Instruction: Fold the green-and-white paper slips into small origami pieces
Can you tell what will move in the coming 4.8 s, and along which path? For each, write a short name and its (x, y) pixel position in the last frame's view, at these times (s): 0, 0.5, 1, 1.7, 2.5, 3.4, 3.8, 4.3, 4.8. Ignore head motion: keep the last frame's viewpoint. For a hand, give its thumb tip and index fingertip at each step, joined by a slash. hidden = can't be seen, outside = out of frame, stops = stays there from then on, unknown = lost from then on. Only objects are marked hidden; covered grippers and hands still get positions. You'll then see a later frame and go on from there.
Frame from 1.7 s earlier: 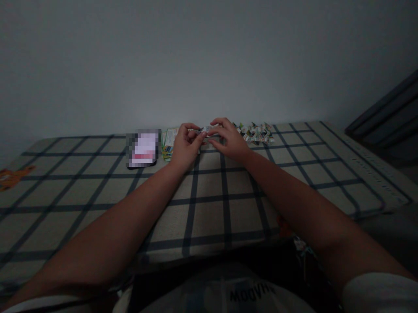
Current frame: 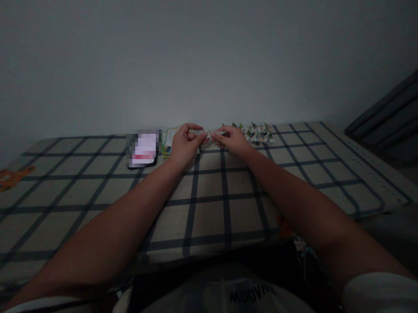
small folded green-and-white origami piece: (209, 136) (211, 136) (213, 137) (215, 140) (210, 138) (211, 143) stops
left hand: (210, 134)/(201, 130) (210, 134)/(205, 134) (211, 136)/(206, 134) (210, 138)/(205, 157) (204, 129)/(204, 145) (206, 142)/(209, 135) (209, 144)/(211, 135) (207, 146)/(209, 146) (206, 146)/(207, 148)
right hand: (209, 134)/(212, 137) (210, 139)/(213, 138) (210, 140)/(211, 140) (209, 143)/(217, 150) (208, 141)/(215, 147) (211, 142)/(214, 147) (211, 142)/(214, 145) (212, 145)/(216, 150) (213, 145)/(217, 149)

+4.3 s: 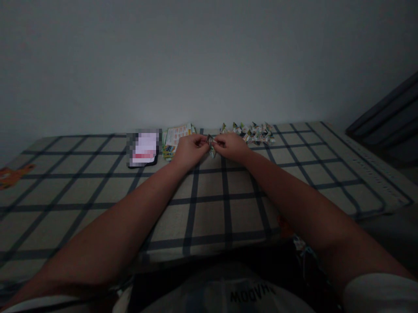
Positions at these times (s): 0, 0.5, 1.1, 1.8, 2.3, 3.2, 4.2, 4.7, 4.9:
small folded green-and-white origami piece: (212, 145) (212, 145) (211, 144) (205, 139) (206, 141) (213, 128) stops
green-and-white printed paper slip: (177, 134) (177, 134) (177, 134) (177, 134) (177, 134) (177, 134) (183, 134) (200, 134) (201, 127)
left hand: (208, 146)/(209, 146) (206, 146)/(208, 148) (207, 144)/(211, 145) (202, 141)/(202, 140) (204, 138)/(205, 144) (206, 144)/(211, 142) (194, 140)/(192, 148) (207, 142)/(207, 142) (216, 153)/(216, 147)
right hand: (212, 144)/(217, 150) (214, 144)/(217, 149) (214, 143)/(219, 148) (210, 142)/(211, 140) (210, 144)/(209, 145) (215, 133)/(219, 135) (206, 152)/(209, 154) (209, 133)/(209, 149) (211, 136)/(212, 145)

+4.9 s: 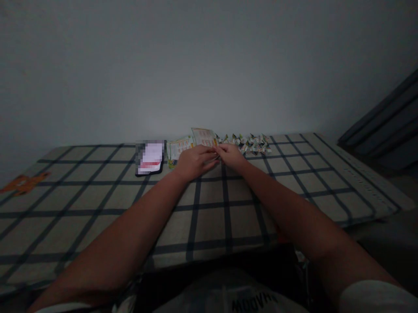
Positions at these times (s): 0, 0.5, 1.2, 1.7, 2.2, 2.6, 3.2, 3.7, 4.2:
green-and-white printed paper slip: (204, 139) (209, 142) (207, 137) (210, 140) (209, 141) (213, 158) (212, 163) (213, 165) (213, 167)
left hand: (217, 162)/(217, 157) (202, 142)/(199, 136) (195, 136)/(202, 138) (207, 145)/(205, 143) (204, 139)/(204, 143) (211, 151)/(209, 158) (210, 157)/(206, 161) stops
right hand: (213, 146)/(214, 155) (214, 143)/(213, 147) (214, 141)/(220, 149) (217, 138)/(223, 131) (216, 140)/(219, 144) (217, 154)/(219, 156) (219, 157)/(220, 161) (220, 156)/(218, 159) (220, 155)/(218, 159)

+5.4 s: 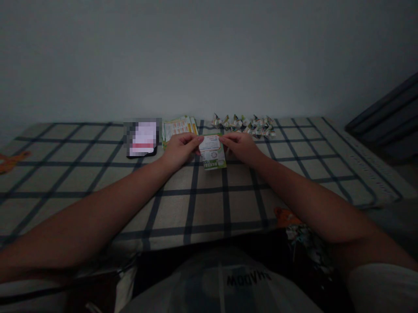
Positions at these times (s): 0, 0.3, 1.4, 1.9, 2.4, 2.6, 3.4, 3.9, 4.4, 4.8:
green-and-white printed paper slip: (212, 151) (213, 151) (213, 141) (211, 138) (212, 136) (212, 136) (213, 131) (215, 132) (210, 140) (211, 143)
left hand: (205, 138)/(203, 145) (204, 137)/(205, 144) (209, 142)/(206, 149) (206, 140)/(204, 148) (209, 145)/(206, 151) (209, 144)/(205, 151) (208, 142)/(205, 152) (208, 145)/(208, 152) (205, 142)/(207, 146) (205, 144)/(209, 139)
right hand: (218, 139)/(217, 147) (219, 138)/(218, 145) (220, 137)/(220, 144) (218, 140)/(220, 148) (218, 139)/(221, 149) (218, 138)/(220, 147) (219, 139)/(220, 145) (220, 138)/(223, 145) (219, 143)/(219, 148) (220, 140)/(216, 139)

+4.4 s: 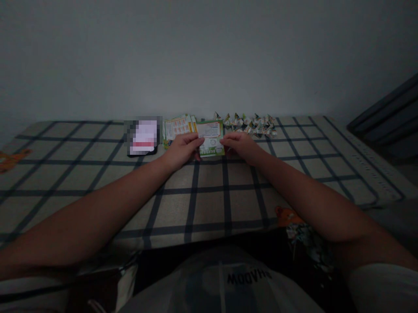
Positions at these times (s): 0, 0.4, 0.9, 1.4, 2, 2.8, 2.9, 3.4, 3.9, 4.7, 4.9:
green-and-white printed paper slip: (210, 139) (212, 142) (213, 144) (214, 144) (214, 143) (213, 147) (214, 147) (216, 151) (208, 136) (207, 137) (211, 140)
left hand: (206, 141)/(208, 144) (206, 143)/(210, 138) (208, 143)/(211, 132) (212, 147)/(212, 134) (210, 149)/(206, 159) (208, 141)/(202, 160) (206, 139)/(202, 160) (208, 149)/(213, 148) (204, 137)/(201, 158) (206, 137)/(205, 154) (202, 135)/(210, 155)
right hand: (219, 142)/(220, 147) (221, 139)/(216, 137) (225, 139)/(214, 138) (217, 141)/(216, 142) (218, 139)/(216, 138) (216, 144)/(214, 143) (216, 143)/(214, 143) (218, 140)/(213, 144) (218, 143)/(213, 142) (218, 141)/(220, 145) (219, 139)/(227, 147)

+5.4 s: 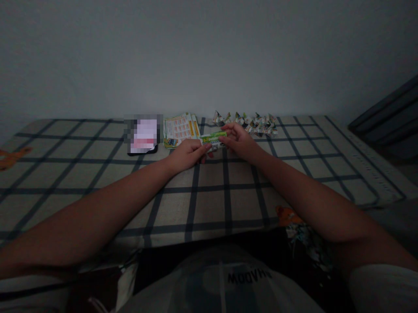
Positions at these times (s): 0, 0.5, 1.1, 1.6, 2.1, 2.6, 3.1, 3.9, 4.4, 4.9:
green-and-white printed paper slip: (213, 141) (213, 142) (214, 143) (215, 150) (215, 148) (218, 155) (221, 142) (222, 142) (220, 143) (221, 146)
left hand: (213, 146)/(210, 159) (213, 147)/(208, 161) (214, 148)/(210, 161) (212, 152)/(207, 165) (210, 143)/(202, 158) (213, 152)/(202, 164) (211, 143)/(208, 139) (213, 148)/(210, 145) (213, 148)/(208, 148) (212, 146)/(211, 155)
right hand: (217, 138)/(220, 135) (217, 138)/(226, 146) (217, 138)/(228, 147) (216, 143)/(218, 146) (217, 141)/(220, 145) (214, 149)/(214, 150) (220, 137)/(222, 140) stops

